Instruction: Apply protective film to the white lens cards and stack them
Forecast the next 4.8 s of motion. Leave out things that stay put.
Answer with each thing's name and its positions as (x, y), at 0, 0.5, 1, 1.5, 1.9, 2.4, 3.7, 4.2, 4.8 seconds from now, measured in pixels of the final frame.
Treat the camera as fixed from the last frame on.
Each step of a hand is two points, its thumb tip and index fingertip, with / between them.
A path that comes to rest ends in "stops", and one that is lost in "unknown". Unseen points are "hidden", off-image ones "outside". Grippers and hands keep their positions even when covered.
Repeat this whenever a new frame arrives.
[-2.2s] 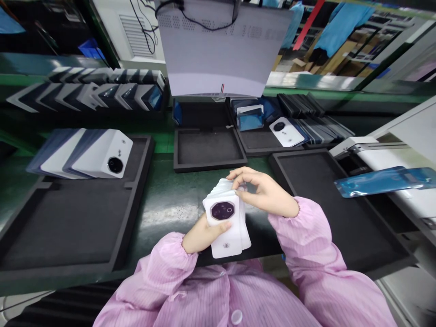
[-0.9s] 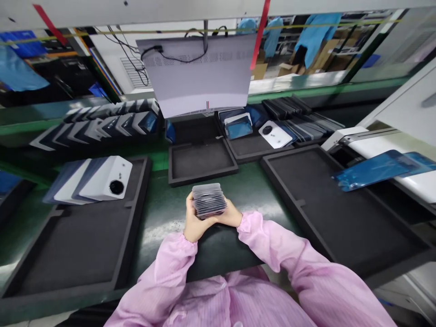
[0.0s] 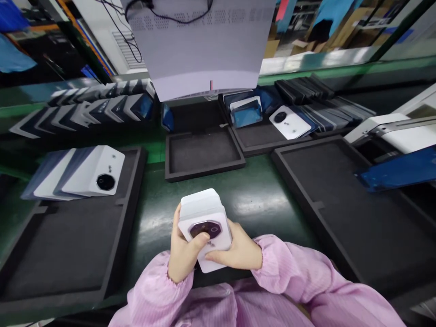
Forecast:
stack of white lens cards: (206, 229) (206, 231) (207, 228) (208, 225) (207, 223) (208, 224) (205, 227) (213, 218) (209, 222)
left hand: (204, 229)/(187, 200) (207, 227)/(188, 203) (209, 225)/(191, 200) (212, 226)/(189, 199) (210, 223)/(190, 197) (210, 226)/(190, 198) (211, 240)/(195, 205) (228, 235)/(224, 218) (224, 235)/(226, 223)
right hand: (205, 259)/(206, 226) (205, 262)/(203, 228) (204, 258)/(202, 226) (202, 257)/(200, 228) (201, 255)/(198, 229) (202, 256)/(198, 231) (205, 261)/(206, 231) (211, 245)/(212, 219) (248, 200)/(246, 203)

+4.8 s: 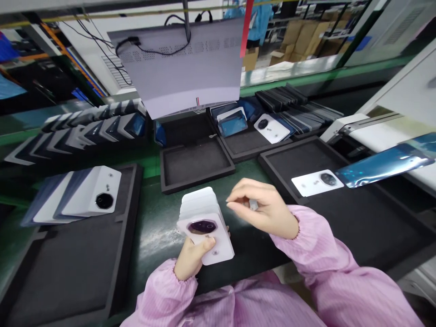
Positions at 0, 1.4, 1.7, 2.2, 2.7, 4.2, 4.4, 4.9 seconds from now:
stack of white lens cards: (204, 227) (207, 233) (209, 233) (210, 233) (213, 229) (214, 230) (216, 228) (218, 229)
left hand: (218, 237)/(221, 226) (219, 251)/(225, 235) (220, 251)/(224, 235) (221, 251)/(222, 239) (221, 242)/(218, 232) (205, 222)/(228, 225) (213, 231)/(226, 224) (215, 240)/(226, 226)
right hand: (232, 203)/(231, 206) (236, 189)/(237, 184) (236, 200)/(234, 200) (229, 210)/(229, 213) (228, 209)/(229, 212) (211, 204)/(211, 195) (213, 202)/(210, 197) (216, 200)/(213, 200)

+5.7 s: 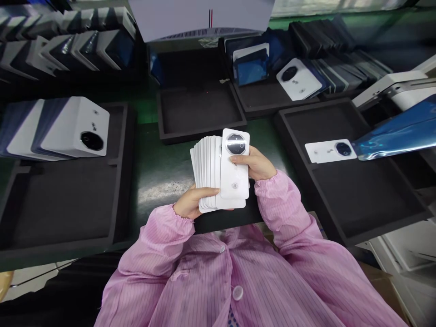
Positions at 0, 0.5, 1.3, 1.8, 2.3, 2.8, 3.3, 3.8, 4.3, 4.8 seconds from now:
left hand: (222, 192)/(226, 169) (221, 184)/(226, 171) (221, 186)/(225, 172) (216, 179)/(219, 168) (220, 184)/(220, 167) (217, 179)/(223, 168) (223, 184)/(227, 174) (206, 173)/(222, 167) (219, 177)/(213, 163) (218, 176)/(212, 160)
right hand: (230, 159)/(227, 151) (240, 150)/(239, 142) (236, 156)/(233, 147) (238, 151)/(237, 143) (240, 146)/(240, 140) (236, 149)/(235, 142) (229, 154)/(231, 144) (232, 153)/(234, 141) (231, 160)/(237, 131) (227, 170)/(220, 161)

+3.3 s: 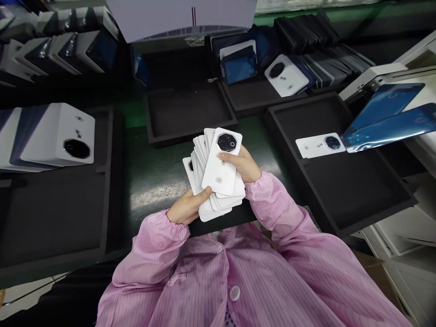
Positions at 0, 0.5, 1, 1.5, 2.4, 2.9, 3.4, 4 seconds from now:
stack of white lens cards: (215, 174) (218, 171) (209, 172) (209, 175) (214, 176) (213, 174) (215, 176) (165, 172)
left hand: (214, 186)/(219, 174) (196, 176)/(213, 168) (210, 179)/(204, 164) (209, 178)/(202, 162) (204, 178)/(202, 168) (199, 176)/(198, 166) (198, 176)/(196, 165) (163, 178)/(157, 161)
right hand: (219, 155)/(221, 144) (221, 154)/(224, 141) (220, 161)/(225, 131) (217, 171)/(211, 162) (226, 165)/(221, 157) (229, 163)/(225, 153) (230, 166)/(222, 155) (220, 179)/(232, 159)

